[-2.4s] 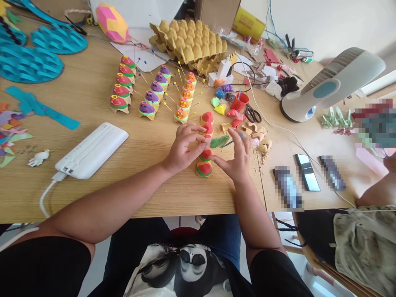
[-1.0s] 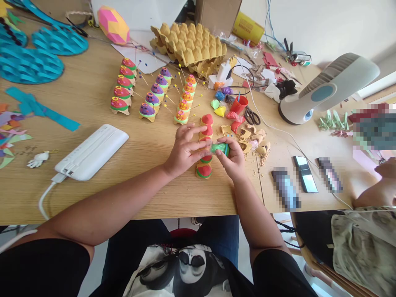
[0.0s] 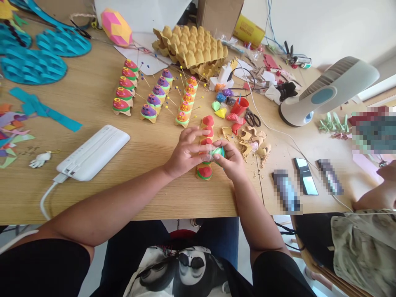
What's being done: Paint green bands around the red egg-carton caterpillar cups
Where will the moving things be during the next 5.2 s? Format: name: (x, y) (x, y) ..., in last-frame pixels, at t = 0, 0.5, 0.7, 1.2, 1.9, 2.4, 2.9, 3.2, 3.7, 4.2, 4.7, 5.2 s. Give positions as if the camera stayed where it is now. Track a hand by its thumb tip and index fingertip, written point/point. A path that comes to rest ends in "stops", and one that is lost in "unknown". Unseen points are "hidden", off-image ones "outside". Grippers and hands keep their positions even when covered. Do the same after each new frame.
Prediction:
green clay in clear plastic bag: (217, 152) (218, 153) (218, 153) (217, 153) (226, 149) (224, 148) (221, 149) (222, 150) (226, 149) (219, 156) (232, 149) (230, 155)
small strip of green clay: hidden hidden hidden hidden (199, 136) (200, 140) hidden hidden hidden hidden (208, 148) (207, 139)
left hand: (210, 156)/(213, 151) (208, 153)/(211, 151) (210, 156)/(212, 152) (209, 152)/(210, 152) (200, 138)/(200, 131) (199, 139)/(202, 141) (209, 156)/(208, 155) (211, 158)/(210, 157) (210, 158)/(211, 159) (213, 157)/(215, 157) (208, 148)/(210, 146) (204, 142)/(208, 139)
right hand: (213, 156)/(213, 145) (211, 158)/(211, 146) (213, 157)/(211, 145) (212, 157)/(212, 148) (226, 147)/(227, 141) (221, 148)/(223, 140) (220, 148)/(219, 139) (218, 148)/(218, 140) (218, 149)/(221, 139) (219, 151)/(218, 150) (237, 137)/(234, 142) (229, 142)/(230, 149)

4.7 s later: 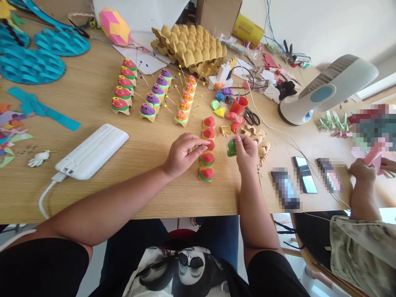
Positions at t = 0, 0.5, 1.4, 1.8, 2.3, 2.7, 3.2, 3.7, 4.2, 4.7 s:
small strip of green clay: (207, 146) (205, 137) (206, 145) (207, 153) (210, 151) (211, 152) (211, 152) (211, 154) (210, 151) (209, 175)
left hand: (207, 147)/(209, 144) (203, 140)/(206, 137) (210, 147)/(205, 145) (207, 149)/(206, 155) (211, 155)/(213, 148) (209, 153)/(213, 150) (208, 155)/(212, 152) (209, 156)/(212, 154) (208, 154)/(212, 149) (209, 179)/(211, 177)
right hand: (236, 135)/(233, 140) (228, 141)/(229, 148) (219, 146)/(220, 138) (206, 154)/(204, 152) (211, 152)/(213, 157) (210, 152)/(209, 154) (213, 153)/(210, 157) (213, 153)/(209, 159) (209, 150)/(208, 155) (208, 177)/(206, 176)

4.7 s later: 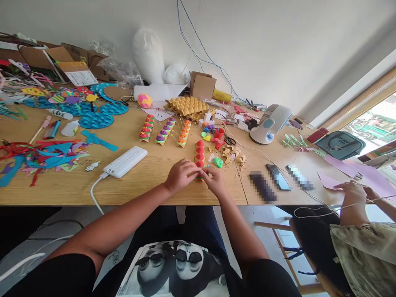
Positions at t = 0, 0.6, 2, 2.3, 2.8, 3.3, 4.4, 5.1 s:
small strip of green clay: (200, 171) (201, 176) (200, 178) (201, 177) (201, 180) (201, 175) stops
left hand: (200, 172)/(201, 171) (200, 177)/(204, 175) (198, 179)/(202, 177) (199, 179)/(202, 177) (198, 180)/(203, 178) stops
right hand: (199, 171)/(198, 174) (200, 177)/(198, 178) (198, 178)/(197, 180) (200, 177)/(197, 179) (198, 180)/(196, 181) (200, 174)/(199, 180) (200, 174)/(198, 181) (197, 178)/(198, 179)

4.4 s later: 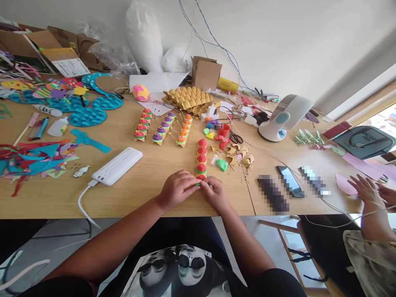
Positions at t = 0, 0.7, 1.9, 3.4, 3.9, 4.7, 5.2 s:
left hand: (198, 185)/(202, 181) (197, 185)/(202, 184) (196, 182)/(200, 181) (196, 181)/(196, 180) (196, 181)/(195, 180) (195, 181)/(195, 180) (197, 183)/(193, 185)

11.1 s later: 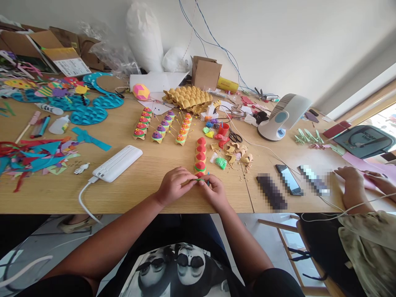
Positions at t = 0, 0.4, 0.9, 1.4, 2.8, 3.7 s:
small strip of green clay: (199, 179) (198, 178) (200, 173) (205, 155) (201, 159) (201, 156)
left hand: (195, 180)/(198, 179) (196, 180)/(197, 178) (195, 174)/(195, 172) (202, 153)/(201, 151) (196, 162)/(197, 159) (198, 155)/(196, 155)
right hand: (198, 181)/(198, 183) (201, 179)/(199, 180) (202, 176)/(200, 179) (207, 156)/(207, 160) stops

